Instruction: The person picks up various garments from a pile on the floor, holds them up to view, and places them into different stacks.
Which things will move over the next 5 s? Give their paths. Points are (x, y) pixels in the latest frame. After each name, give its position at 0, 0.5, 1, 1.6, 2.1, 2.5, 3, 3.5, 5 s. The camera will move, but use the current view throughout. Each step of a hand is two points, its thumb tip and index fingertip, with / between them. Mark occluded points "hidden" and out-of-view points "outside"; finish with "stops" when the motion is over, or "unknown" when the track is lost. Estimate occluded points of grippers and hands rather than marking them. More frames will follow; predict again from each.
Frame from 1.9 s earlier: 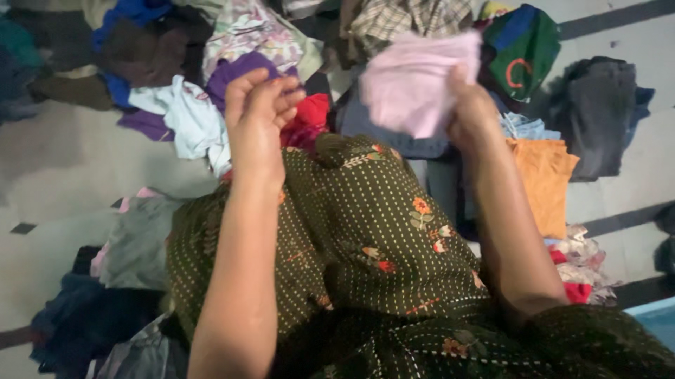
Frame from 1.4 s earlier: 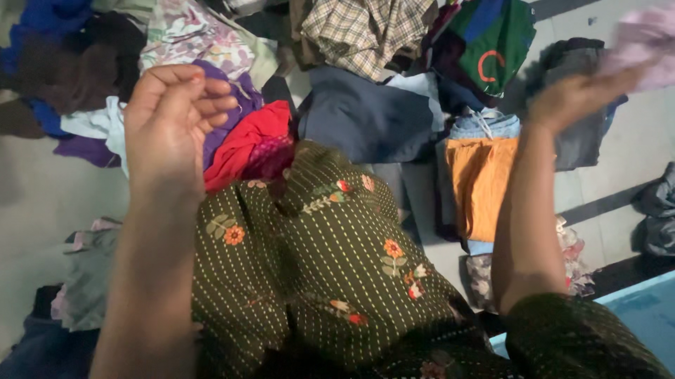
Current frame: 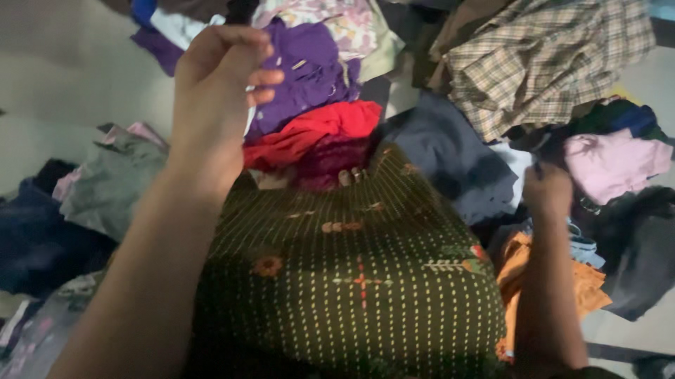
floral print pants: (322, 19) (322, 19) outside outside outside outside (279, 23) (309, 122) (467, 19)
left hand: (255, 44)/(261, 44) (219, 49)/(224, 45) (212, 53)/(217, 47) (291, 5)/outside outside outside outside (221, 72)/(218, 43) (413, 89)/(417, 69)
right hand: (526, 167)/(547, 162) (340, 59)/(337, 51) (327, 24)/outside outside unknown

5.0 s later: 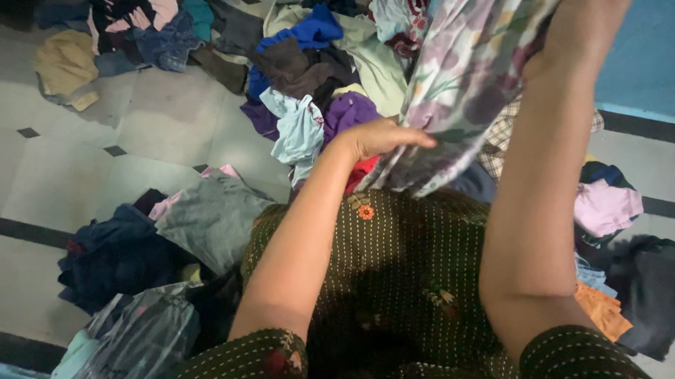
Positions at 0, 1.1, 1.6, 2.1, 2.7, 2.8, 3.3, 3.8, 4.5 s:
floral print pants: (464, 95) (380, 77) (382, 82) (388, 51) (231, 124) (198, 133) (11, 196) (45, 278) (45, 278)
pale blue shirt: (296, 128) (296, 128) (296, 128) (296, 128) (296, 128) (296, 128) (296, 128) (296, 128) (254, 133)
left hand: (429, 142)/(428, 134) (358, 40)/(373, 32) (349, 41)/(363, 44) (344, 36)/(340, 37) (154, 165)/(129, 153) (105, 170)/(81, 161) outside (152, 188)/(142, 184) (279, 162)/(269, 166)
right hand: outside (425, 45)/(427, 43) (443, 36)/(449, 31) (437, 15)/(432, 13) (198, 101)/(181, 96) (149, 116)/(139, 112) (35, 186)/(19, 184) (173, 159)/(165, 155) (291, 136)/(294, 128)

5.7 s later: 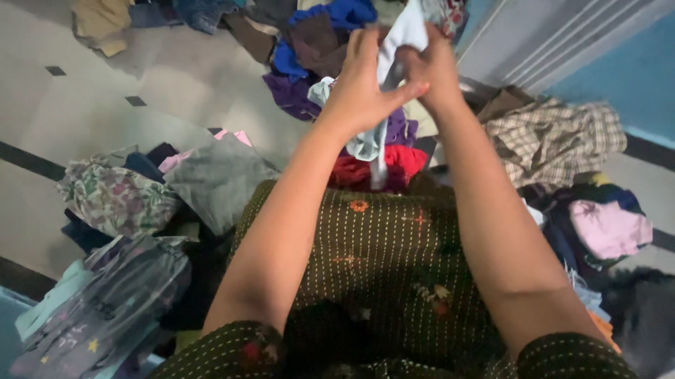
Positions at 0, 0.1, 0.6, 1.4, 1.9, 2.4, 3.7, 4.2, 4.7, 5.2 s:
pale blue shirt: (388, 74) (405, 92) (430, 95) (417, 122) (450, 85) (458, 61) (450, 74) (448, 103) (491, 30) (462, 91)
left hand: (423, 87)/(377, 25) (419, 85)/(391, 42) (376, 68)/(367, 58) (348, 21)/(364, 26) (376, 25)/(389, 36) outside (325, 8)/outside outside/(339, 17) (471, 19)/(467, 21) (469, 39)/(468, 28)
right hand: (405, 53)/(405, 31) (436, 33)/(442, 12) (526, 27)/(544, 4) (517, 27)/(524, 26) (581, 39)/(568, 44) (645, 42)/(622, 35) (620, 84)/(630, 85) (607, 47)/(617, 48) (477, 55)/(481, 16) (495, 71)/(520, 53)

